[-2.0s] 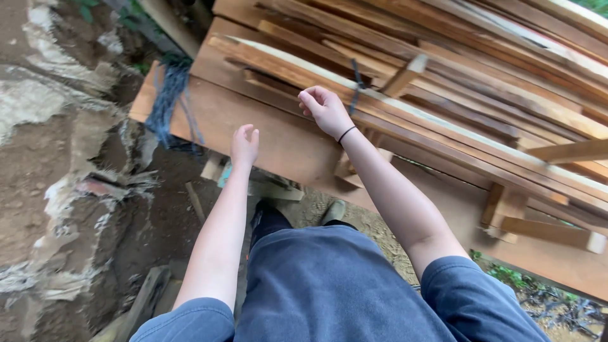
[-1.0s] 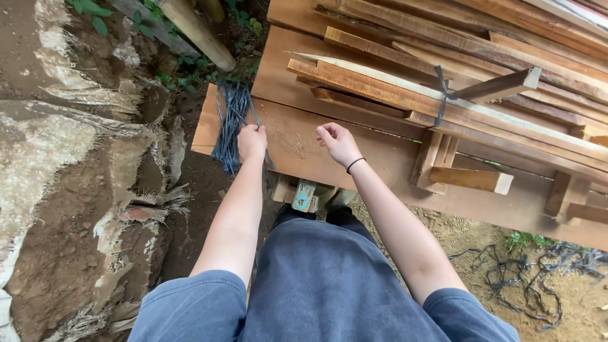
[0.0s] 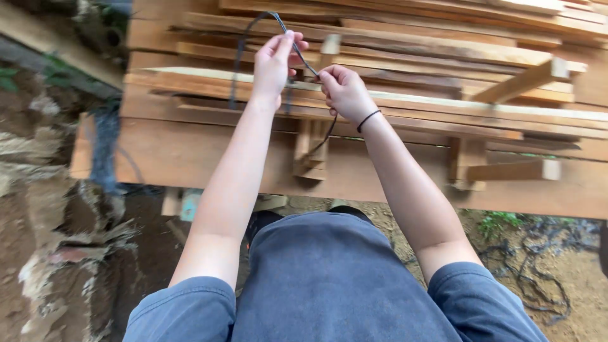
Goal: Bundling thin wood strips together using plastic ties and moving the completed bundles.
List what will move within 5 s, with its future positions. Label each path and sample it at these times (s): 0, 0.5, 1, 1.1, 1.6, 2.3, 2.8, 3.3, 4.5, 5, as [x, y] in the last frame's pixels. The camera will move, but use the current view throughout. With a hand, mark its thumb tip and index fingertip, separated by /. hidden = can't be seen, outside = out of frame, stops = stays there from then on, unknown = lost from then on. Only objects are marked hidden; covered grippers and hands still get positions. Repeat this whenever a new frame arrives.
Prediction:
dark plastic tie: [304, 60] [423, 114] [398, 167] [383, 166] [405, 142] [431, 81] [443, 98] [454, 88] [443, 75] [439, 73]
left hand: [289, 34]/[302, 38] [410, 122]/[409, 131] [397, 153]/[393, 159] [397, 134]/[394, 137] [410, 87]/[399, 95] [432, 84]/[428, 87] [434, 89]/[427, 94] [427, 85]/[424, 91] [427, 91]/[426, 91] [425, 90]/[423, 90]
right hand: [324, 74]/[318, 81] [429, 81]/[411, 83] [383, 180]/[388, 182] [386, 184]/[387, 182] [397, 153]/[394, 159] [395, 146]/[389, 157] [427, 123]/[419, 127] [453, 92]/[436, 87] [438, 84]/[434, 86] [431, 93]/[429, 88]

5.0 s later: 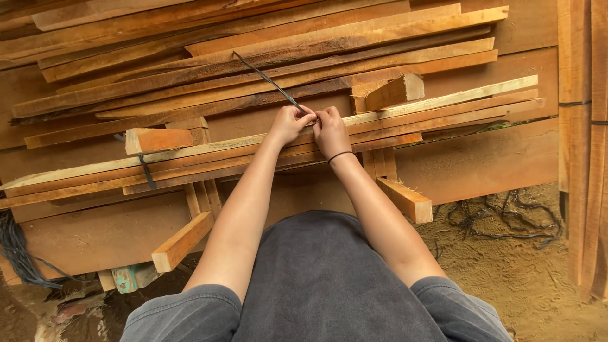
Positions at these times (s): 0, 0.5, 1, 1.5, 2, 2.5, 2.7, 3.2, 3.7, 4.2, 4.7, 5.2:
dark plastic tie: [309, 114] [311, 114] [314, 115] [315, 117] [317, 130] [318, 129] [317, 131] [315, 120] [313, 110] [324, 113] [318, 116] [320, 119]
left hand: [314, 117]/[314, 115] [317, 115]/[316, 114] [312, 102]/[313, 118] [314, 98]/[321, 111] [311, 94]/[316, 103] [318, 92]/[322, 106] [314, 100]/[309, 104] [308, 97]/[312, 107] [311, 90]/[318, 100] [306, 121]/[308, 120] [315, 120]/[316, 118] [316, 117]/[317, 116]
right hand: [319, 123]/[316, 115] [317, 125]/[316, 130] [319, 122]/[320, 118] [323, 127]/[316, 133] [322, 142]/[318, 148] [319, 148]/[320, 155] [318, 148]/[318, 154] [318, 119]/[309, 121] [310, 119]/[313, 115] [322, 113]/[321, 115] [318, 122]/[314, 112] [321, 126]/[319, 124]

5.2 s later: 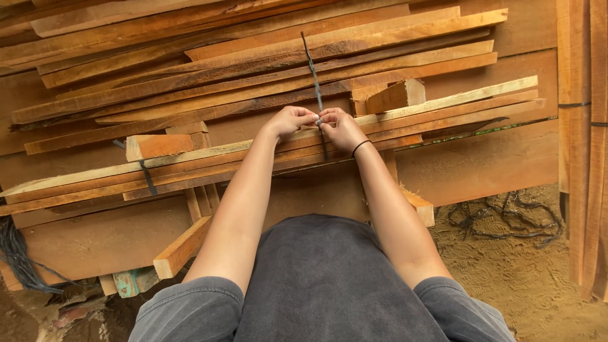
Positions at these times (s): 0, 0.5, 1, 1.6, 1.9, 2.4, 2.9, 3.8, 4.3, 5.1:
bundle of thin wood strips: [291, 149] [291, 149] [291, 149] [291, 149] [291, 149] [291, 149] [281, 153] [282, 161] [283, 163] [287, 164]
dark plastic tie: [320, 122] [318, 122] [318, 121] [320, 121] [317, 120] [317, 123] [333, 116] [333, 149] [337, 155] [336, 156]
left hand: [316, 119]/[317, 118] [315, 119]/[316, 118] [315, 120]/[317, 120] [324, 106]/[317, 122] [316, 97]/[309, 110] [313, 96]/[308, 110] [251, 133]/[247, 140] [256, 181]/[248, 145] [250, 184]/[247, 151] [249, 184]/[245, 155]
right hand: [321, 128]/[319, 127] [321, 127]/[320, 125] [318, 123]/[322, 110] [322, 115]/[319, 114] [321, 130]/[318, 131] [322, 132]/[321, 130] [307, 117]/[330, 129] [327, 172]/[334, 136] [334, 176]/[335, 144] [334, 175]/[337, 142]

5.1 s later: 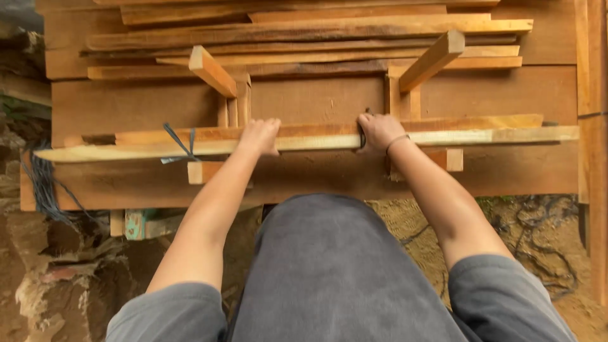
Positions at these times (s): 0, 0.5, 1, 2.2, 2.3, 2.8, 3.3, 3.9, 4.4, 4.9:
bundle of thin wood strips: [313, 139] [308, 146] [310, 137] [310, 113] [309, 115] [311, 116] [314, 119] [309, 139] [311, 141] [308, 151]
dark plastic tie: [362, 136] [357, 149] [364, 144] [364, 131] [364, 130] [360, 118] [359, 129] [358, 139] [367, 152] [362, 158]
left hand: [274, 153]/[276, 126] [289, 161]/[288, 182] [284, 124]/[302, 139] [324, 121]/[326, 134] [312, 93]/[314, 103] [291, 85]/[273, 104] [283, 98]/[273, 110] [291, 154]/[278, 123] [293, 145]/[290, 144] [261, 130]/[279, 153]
right hand: [358, 154]/[365, 123] [322, 110]/[337, 113] [321, 142]/[339, 114] [331, 131]/[336, 93] [331, 98]/[342, 94] [347, 82]/[368, 102] [350, 94]/[366, 106] [349, 157]/[354, 119] [336, 118]/[347, 113] [306, 145]/[322, 142]

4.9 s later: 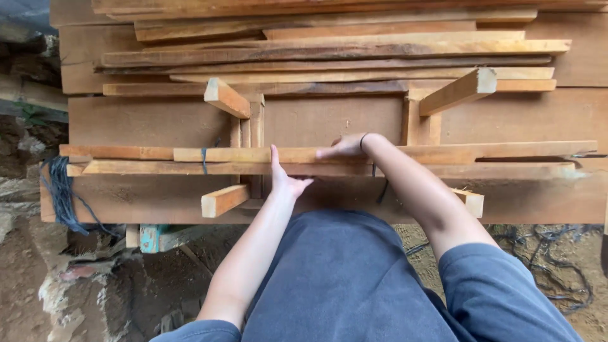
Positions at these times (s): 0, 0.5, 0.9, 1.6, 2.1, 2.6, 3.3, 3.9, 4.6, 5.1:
bundle of thin wood strips: [318, 161] [325, 120] [328, 128] [325, 131] [310, 131] [303, 128] [358, 118] [508, 138] [589, 131] outside
dark plastic tie: [374, 171] [383, 102] [381, 112] [400, 103] [376, 120] [384, 120] [506, 166] [604, 264] outside outside
left hand: [271, 142]/[289, 162] [283, 108]/[288, 125] [291, 113]/[297, 132] [254, 145]/[278, 144] [247, 135]/[270, 131] [226, 148]/[247, 141] [240, 155]/[261, 144] [446, 113]/[441, 106] outside/[601, 67] outside
right hand: [316, 157]/[333, 152] [330, 145]/[336, 100] [332, 150]/[337, 107] [339, 115]/[353, 108] [351, 89]/[367, 119] [350, 98]/[371, 113] [488, 139]/[479, 129] [586, 230]/[567, 232] [606, 202]/[559, 211] outside

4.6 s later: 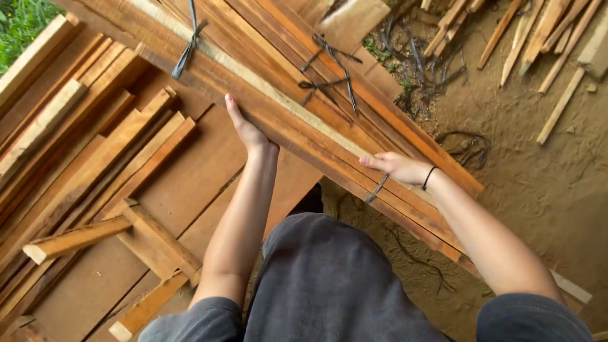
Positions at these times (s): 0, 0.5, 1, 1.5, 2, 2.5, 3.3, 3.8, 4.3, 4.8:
bundle of thin wood strips: [290, 128] [273, 56] [273, 51] [293, 53] [301, 46] [297, 59] [312, 7] [312, 7] [312, 7] hidden
dark plastic tie: [378, 187] [329, 103] [325, 90] [328, 76] [330, 85] [327, 87] [322, 45] [322, 45] hidden hidden
U-shaped wooden stand: [157, 245] [157, 245] [157, 245] [157, 245] [157, 245] [157, 245] [157, 245] [157, 245] [194, 235] [186, 240]
left hand: [225, 95]/[238, 94] outside outside outside outside [233, 28]/[208, 13] [105, 221]/[78, 216] [30, 307]/[18, 305] [55, 300]/[60, 302] [38, 328]/[48, 330]
right hand: [360, 157]/[366, 169] [326, 63]/[322, 76] [322, 57]/[334, 59] [304, 83]/[331, 36] [321, 89]/[330, 36] [312, 95]/[324, 45] [222, 170]/[212, 146] [81, 229]/[81, 209] [95, 202]/[111, 187] [86, 201]/[100, 191]

